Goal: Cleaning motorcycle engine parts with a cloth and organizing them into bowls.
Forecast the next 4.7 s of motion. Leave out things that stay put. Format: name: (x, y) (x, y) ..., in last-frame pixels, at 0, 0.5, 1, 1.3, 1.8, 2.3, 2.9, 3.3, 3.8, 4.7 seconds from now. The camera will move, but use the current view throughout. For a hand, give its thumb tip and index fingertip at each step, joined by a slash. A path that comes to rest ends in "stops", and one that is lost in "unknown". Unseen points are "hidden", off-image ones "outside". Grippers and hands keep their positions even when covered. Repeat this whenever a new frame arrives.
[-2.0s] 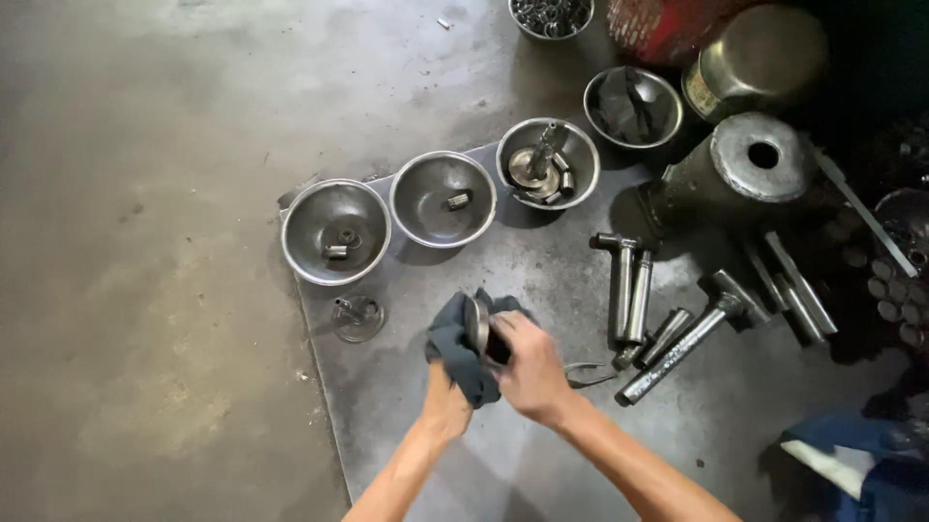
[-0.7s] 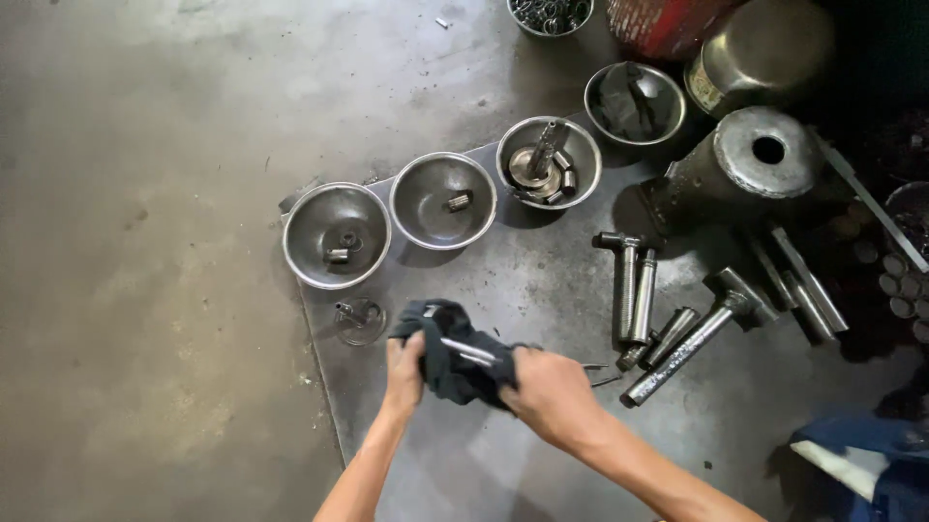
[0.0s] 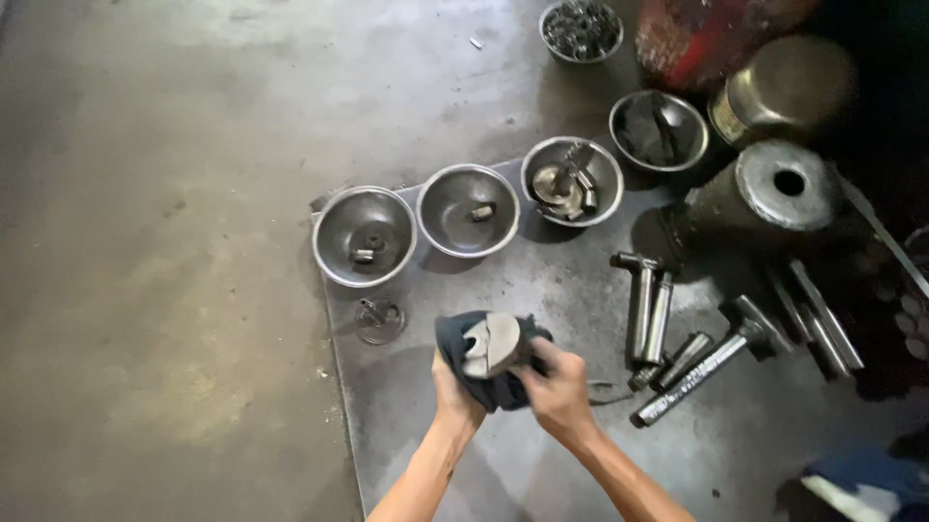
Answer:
steel crankshaft half: (493, 344) (507, 416) (482, 396) (512, 386) (450, 339) (457, 346) (489, 384) (467, 355) (492, 256) (373, 243)
dark teal cloth: (472, 370) (486, 366) (481, 373) (481, 356) (485, 379) (473, 366) (494, 373) (512, 361) (496, 357) (470, 387)
left hand: (439, 329)/(479, 320) (479, 377)/(484, 363) (464, 375)/(460, 361) (457, 352)/(475, 370) (438, 354)/(443, 365) (454, 375)/(447, 354) (473, 337)/(475, 356) (421, 338)/(445, 332) (442, 325)/(487, 320) (417, 389)/(445, 369)
right hand: (526, 356)/(524, 339) (504, 344)/(498, 333) (498, 354)/(485, 353) (513, 339)/(496, 338) (526, 362)/(519, 371) (492, 395)/(488, 365) (533, 386)/(526, 338) (557, 363)/(583, 321) (504, 293)/(494, 275) (402, 250)/(395, 230)

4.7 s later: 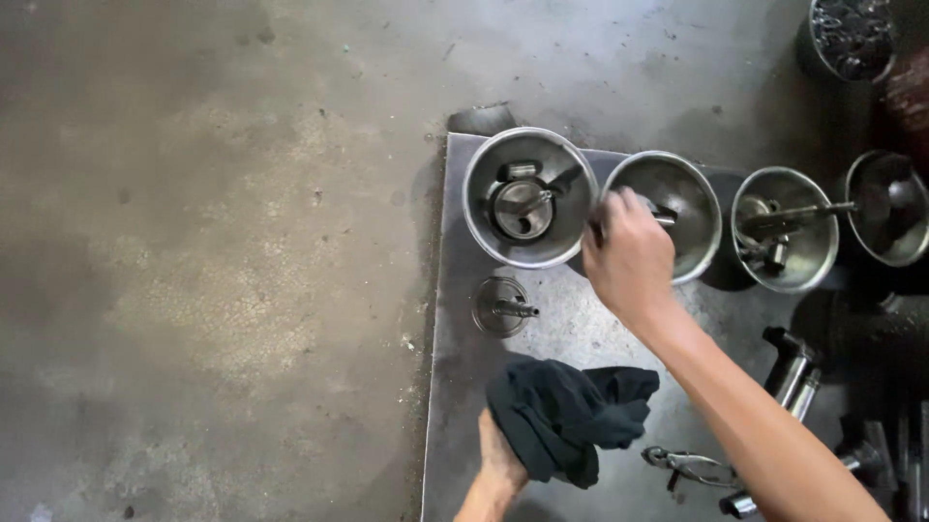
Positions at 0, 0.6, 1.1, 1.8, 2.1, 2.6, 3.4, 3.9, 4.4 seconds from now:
steel crankshaft half: (502, 307) (549, 344) (572, 364) (587, 381) (548, 351) (646, 486) (619, 438) (665, 477) (653, 473)
dark teal cloth: (563, 413) (534, 413) (564, 398) (582, 417) (651, 451) (638, 444) (597, 452) (647, 475) (623, 463)
left hand: (497, 388)/(535, 378) (459, 358)/(504, 332) (545, 355)/(577, 343) (578, 375)/(613, 362) (534, 355)/(555, 347) (610, 417)/(630, 406) (586, 415)/(586, 432) (642, 444)/(630, 466) (637, 446)/(631, 446)
right hand: (575, 243)/(579, 216) (548, 345)/(556, 328) (624, 384)/(619, 364) (646, 384)/(634, 369) (784, 466)/(758, 464) (700, 435)/(740, 374) (622, 432)/(639, 399) (680, 468)/(665, 438) (655, 440)/(635, 424)

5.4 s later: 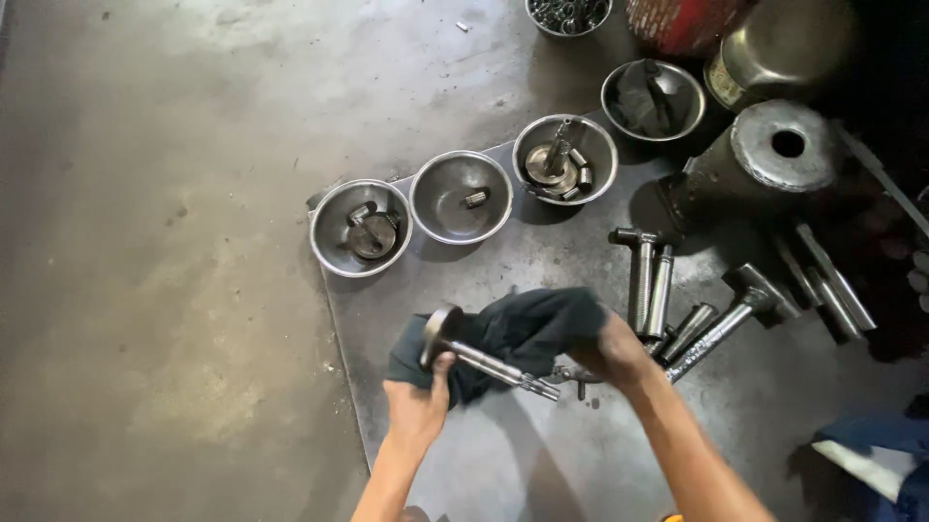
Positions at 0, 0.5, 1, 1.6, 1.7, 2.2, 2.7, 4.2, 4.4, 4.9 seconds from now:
steel crankshaft half: (464, 349) (498, 358) (499, 361) (483, 335) (491, 356) (450, 344) (454, 359) (500, 379) (498, 379) (480, 396)
dark teal cloth: (508, 336) (481, 361) (474, 347) (465, 317) (471, 331) (473, 367) (473, 387) (449, 401) (449, 401) (529, 403)
left hand: (449, 349)/(433, 326) (496, 363)/(493, 335) (485, 374)/(480, 316) (513, 359)/(479, 291) (500, 358)/(493, 304) (429, 321)/(430, 336) (432, 316)/(448, 338) (488, 401)/(487, 362) (487, 408)/(485, 359) (432, 371)/(472, 384)
right hand: (565, 312)/(543, 307) (514, 372)/(504, 359) (512, 373)/(501, 358) (503, 356)/(497, 333) (501, 352)/(495, 344) (536, 387)/(528, 380) (545, 373)/(534, 352) (558, 342)/(542, 334) (557, 342)/(541, 332) (559, 321)/(546, 321)

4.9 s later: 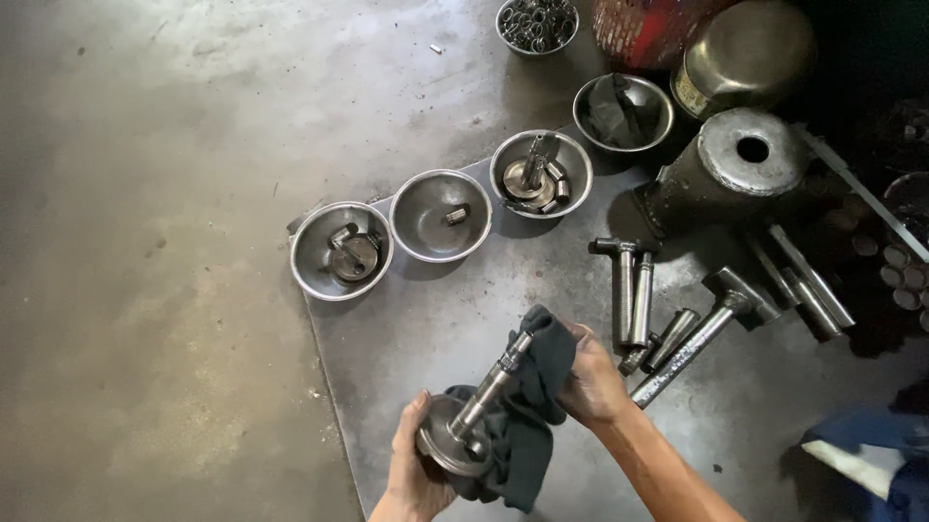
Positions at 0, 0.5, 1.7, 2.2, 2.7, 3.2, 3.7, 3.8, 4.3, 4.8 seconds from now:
steel crankshaft half: (469, 416) (493, 356) (491, 390) (428, 355) (437, 371) (465, 358) (430, 366) (432, 375) (552, 363) (364, 289)
dark teal cloth: (518, 421) (449, 390) (474, 349) (493, 385) (461, 379) (476, 371) (512, 362) (508, 376) (468, 392) (413, 389)
left hand: (420, 393)/(462, 403) (415, 338)/(464, 349) (440, 368)/(467, 359) (404, 356)/(424, 367) (433, 370)/(438, 377) (472, 360)/(470, 359) (404, 350)/(408, 348) (399, 352)/(409, 354) (460, 361)/(453, 360) (369, 291)/(364, 277)
right hand: (543, 336)/(531, 336) (510, 381)/(494, 371) (486, 340)/(469, 344) (548, 382)/(531, 359) (485, 425)/(476, 411) (502, 398)/(495, 385) (541, 339)/(550, 335) (546, 352)/(573, 328) (558, 352)/(546, 331) (456, 377)/(447, 356)

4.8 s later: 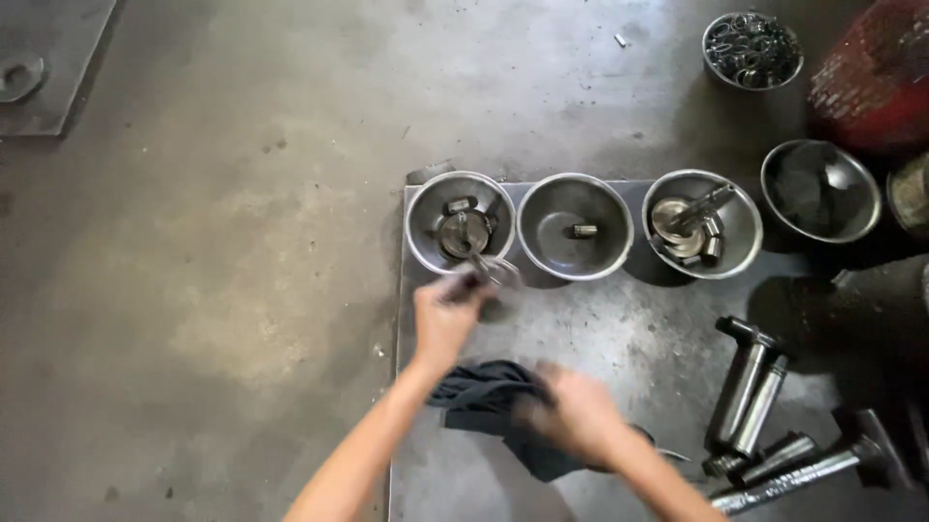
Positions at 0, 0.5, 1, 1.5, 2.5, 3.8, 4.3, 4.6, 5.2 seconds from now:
steel crankshaft half: (483, 281) (449, 211) (453, 213) (463, 228) (457, 234) stops
dark teal cloth: (501, 409) (518, 409) (521, 409) (521, 407) (550, 428) stops
gray rag: (813, 190) (813, 190) (813, 190) (813, 190) (817, 177) (748, 404) (678, 391) (780, 426) (736, 359)
left hand: (491, 287)/(489, 271) (448, 206)/(438, 200) (456, 205)/(441, 200) (454, 232)/(446, 225) (631, 371)/(647, 315) (716, 346)/(704, 339) (652, 323)/(652, 334) (723, 385)/(762, 381) (739, 331)/(702, 301)
right hand: (533, 405)/(527, 376) (532, 438)/(522, 418) (532, 441)/(522, 415) (529, 445)/(519, 416) (795, 196)/(813, 197) (732, 456)/(747, 410) (712, 455)/(710, 405) (762, 410)/(756, 384) (767, 410)/(727, 364)

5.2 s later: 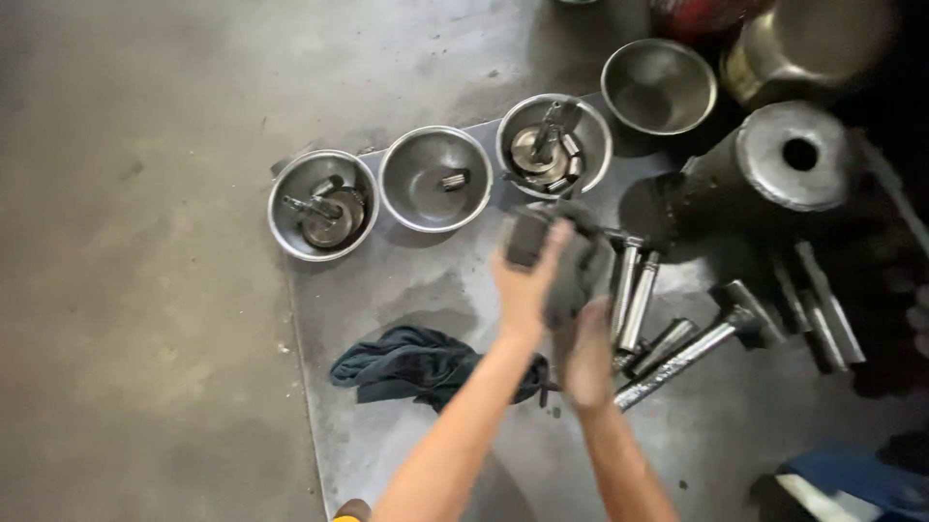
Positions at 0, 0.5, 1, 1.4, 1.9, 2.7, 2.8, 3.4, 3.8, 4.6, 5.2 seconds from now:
dark teal cloth: (418, 368) (424, 356) (546, 321) (700, 41) (669, 53) hidden hidden hidden hidden hidden hidden
gray rag: (566, 261) (362, 246) (483, 233) (464, 272) (532, 222) (596, 52) (596, 52) hidden hidden hidden hidden
left hand: (565, 235)/(538, 216) (358, 219)/(341, 202) (477, 224)/(466, 211) (455, 271)/(449, 262) (493, 237)/(502, 226) (321, 275)/(344, 262) (228, 277)/(278, 268) outside unknown
right hand: (611, 301)/(583, 269) (450, 354)/(456, 329) (542, 321)/(557, 282) (695, 72)/(734, 52) (546, 233)/(547, 172) (536, 173)/(534, 132) (447, 226)/(440, 187) unknown

